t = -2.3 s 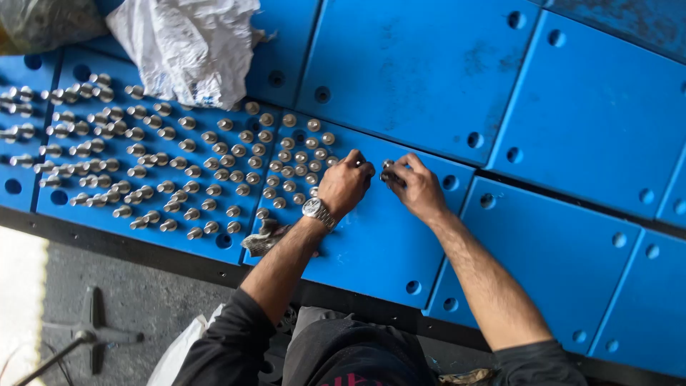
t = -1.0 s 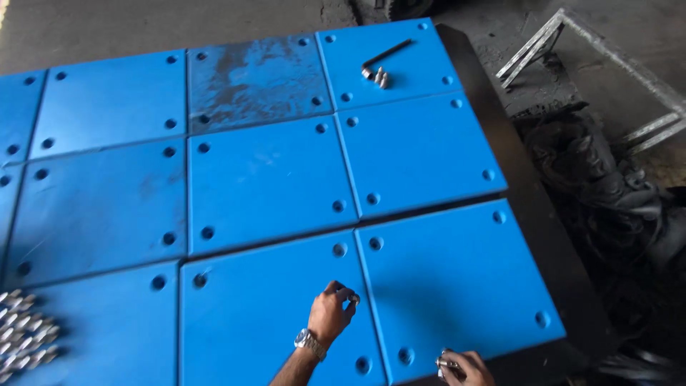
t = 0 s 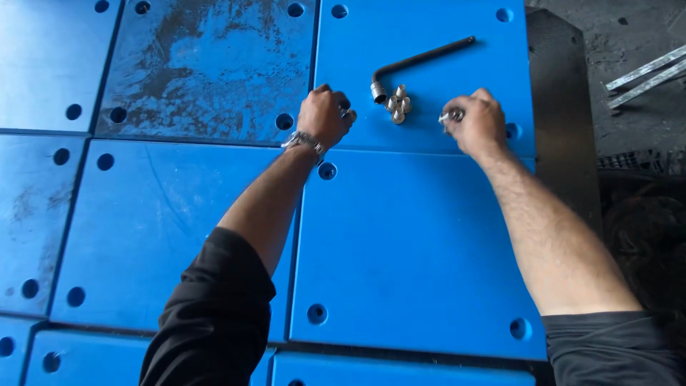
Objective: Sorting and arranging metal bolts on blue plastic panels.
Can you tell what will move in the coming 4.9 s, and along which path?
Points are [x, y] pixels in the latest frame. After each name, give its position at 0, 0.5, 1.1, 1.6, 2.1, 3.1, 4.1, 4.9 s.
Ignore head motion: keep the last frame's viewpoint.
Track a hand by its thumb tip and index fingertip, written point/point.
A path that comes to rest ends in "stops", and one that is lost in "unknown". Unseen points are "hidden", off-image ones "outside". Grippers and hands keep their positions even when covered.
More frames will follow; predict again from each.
small bunch of steel bolts: [346, 113] [371, 101] stops
bunch of four steel bolts: [450, 117] [468, 108] stops
left hand: [355, 116]/[347, 107] [353, 142]/[345, 114] outside outside outside outside outside outside
right hand: [446, 126]/[448, 115] [466, 147]/[483, 118] outside outside outside outside outside outside

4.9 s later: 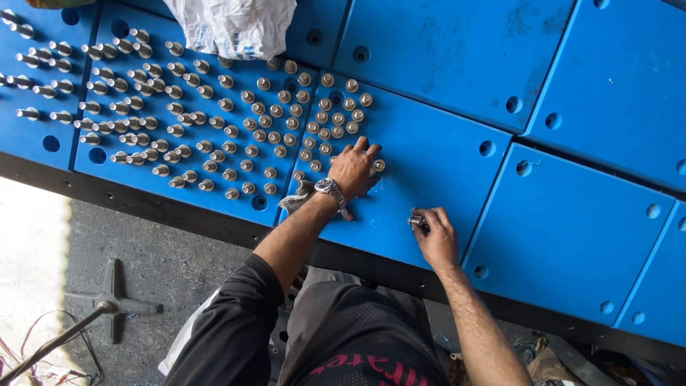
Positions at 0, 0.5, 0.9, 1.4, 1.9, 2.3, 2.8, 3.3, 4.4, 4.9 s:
bunch of four steel bolts: [417, 221] [425, 226] [442, 233] [533, 300] outside outside outside outside outside hidden
bunch of four steel bolts: [372, 165] [372, 162] [373, 157] [398, 189] [592, 295] outside outside outside outside hidden
left hand: [373, 181]/[378, 148] [367, 173]/[375, 164] [366, 160]/[371, 156] [383, 180]/[382, 171] [538, 261]/[535, 249] [648, 260]/[649, 250] outside outside [583, 350]/[573, 331] [446, 355]/[432, 341]
right hand: [412, 226]/[415, 213] [417, 232]/[420, 218] [427, 237]/[431, 224] [474, 274]/[484, 262] [565, 336]/[579, 329] [671, 344]/[685, 339] outside outside [573, 310]/[575, 297] [483, 272]/[482, 255]

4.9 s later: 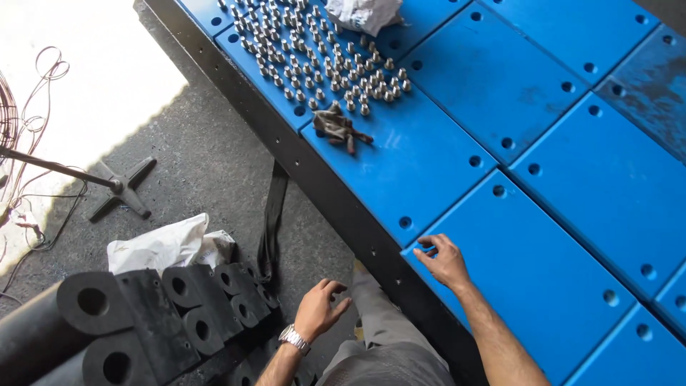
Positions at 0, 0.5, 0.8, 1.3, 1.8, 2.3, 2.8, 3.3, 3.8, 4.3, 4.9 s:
bunch of four steel bolts: hidden [394, 84] [394, 84] [394, 84] [397, 89] [395, 89] [404, 108] [400, 154] [401, 155] [401, 161] [400, 161]
bunch of four steel bolts: hidden hidden hidden [378, 95] [378, 95] [378, 95] [378, 95] [378, 95] [378, 95] [381, 99] [388, 110]
left hand: [350, 301]/[344, 289] [329, 217]/[327, 205] [354, 183]/[354, 175] [359, 121]/[358, 113] [362, 108]/[360, 104] [365, 105]/[362, 104] [365, 104]/[365, 100] [367, 104]/[376, 87] [365, 105]/[376, 99] [372, 114]/[384, 94] [375, 117]/[395, 117]
right hand: [415, 251]/[420, 241] [414, 150]/[423, 143] [410, 123]/[416, 112] [395, 109]/[393, 85] [394, 110]/[391, 99] [391, 108]/[389, 97] [400, 122]/[399, 114] [394, 168]/[399, 159] [395, 168]/[401, 160] [395, 173]/[401, 166] [394, 174]/[400, 167]

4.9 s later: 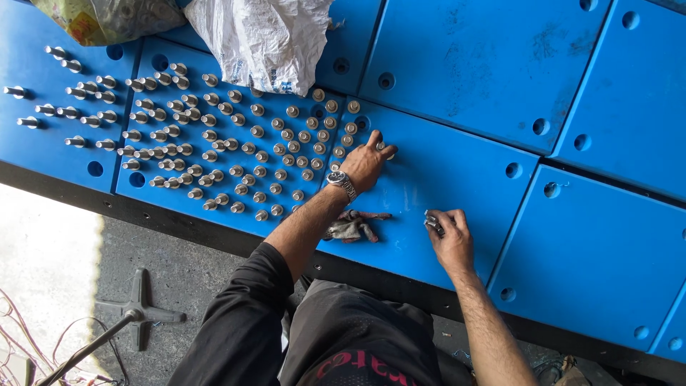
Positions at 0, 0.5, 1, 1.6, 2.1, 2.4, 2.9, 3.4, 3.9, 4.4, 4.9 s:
bunch of four steel bolts: [432, 222] [432, 221] [430, 224] [456, 232] [592, 305] [678, 325] outside outside outside outside outside
bunch of four steel bolts: [384, 150] [386, 150] [388, 157] [409, 169] [555, 253] [654, 288] outside outside outside outside outside
left hand: [369, 162]/[394, 147] [376, 161]/[390, 147] [380, 156]/[391, 147] [410, 177]/[417, 171] [556, 259]/[565, 256] [659, 295]/[665, 293] outside outside outside [646, 307]/[650, 285] [468, 296]/[464, 279]
right hand: [426, 227]/[430, 215] [425, 225]/[429, 214] [425, 228]/[428, 217] [453, 236]/[461, 226] [584, 302]/[597, 299] [674, 322]/outside outside outside outside [678, 332]/outside [472, 301]/[481, 286]

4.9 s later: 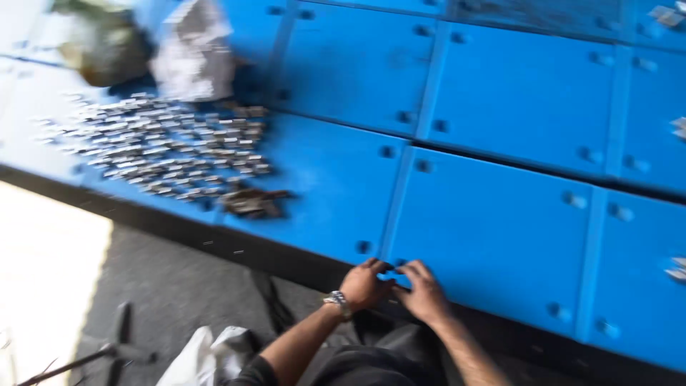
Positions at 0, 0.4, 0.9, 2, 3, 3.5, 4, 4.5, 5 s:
pair of steel bolts: hidden [252, 177] [246, 179] [538, 354] hidden hidden hidden hidden hidden
left hand: [390, 282]/[387, 267] [279, 299]/[273, 287] [258, 324]/[255, 318] [327, 274]/[328, 260] [338, 297]/[333, 289] [236, 263]/[226, 245] [227, 253]/[220, 238] [244, 233]/[232, 208] [242, 226]/[238, 212]
right hand: [394, 285]/[399, 268] [309, 238]/[312, 226] [259, 187]/[252, 175] [531, 347]/[540, 343] [620, 346]/[653, 348] [317, 278]/[320, 271] [251, 207]/[250, 188] [260, 216]/[246, 198] [252, 222]/[242, 208]

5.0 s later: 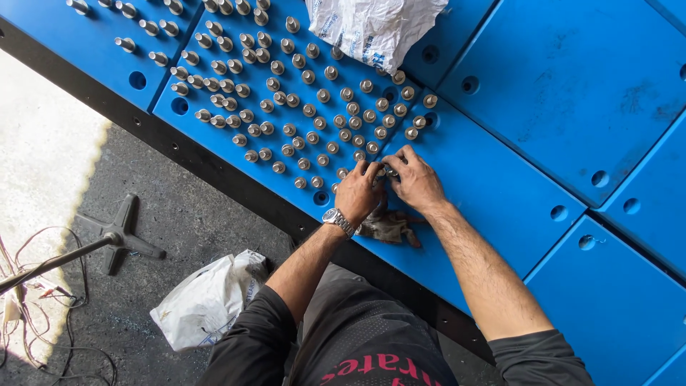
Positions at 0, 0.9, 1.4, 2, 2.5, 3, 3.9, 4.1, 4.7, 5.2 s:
small bunch of steel bolts: [389, 172] [484, 248] [575, 342] [594, 354] [603, 346] [624, 358] hidden hidden hidden hidden
small bunch of steel bolts: hidden [403, 152] [397, 157] [460, 221] [579, 323] [583, 332] hidden hidden hidden hidden
left hand: [381, 185]/[381, 166] [403, 166]/[406, 154] [399, 167]/[398, 142] [465, 219]/[469, 213] [567, 331]/[579, 329] [531, 315]/[553, 295] [358, 166]/[351, 148] [349, 170]/[342, 153] [348, 170]/[343, 157] [359, 169]/[355, 157]
right hand: [390, 181]/[384, 162] [474, 250]/[480, 242] [562, 336]/[573, 331] [584, 348]/[595, 345] [589, 346]/[607, 339] [609, 354]/[647, 351] [394, 166]/[394, 117] [396, 158]/[385, 110] [387, 145]/[378, 129] [385, 145]/[379, 135]

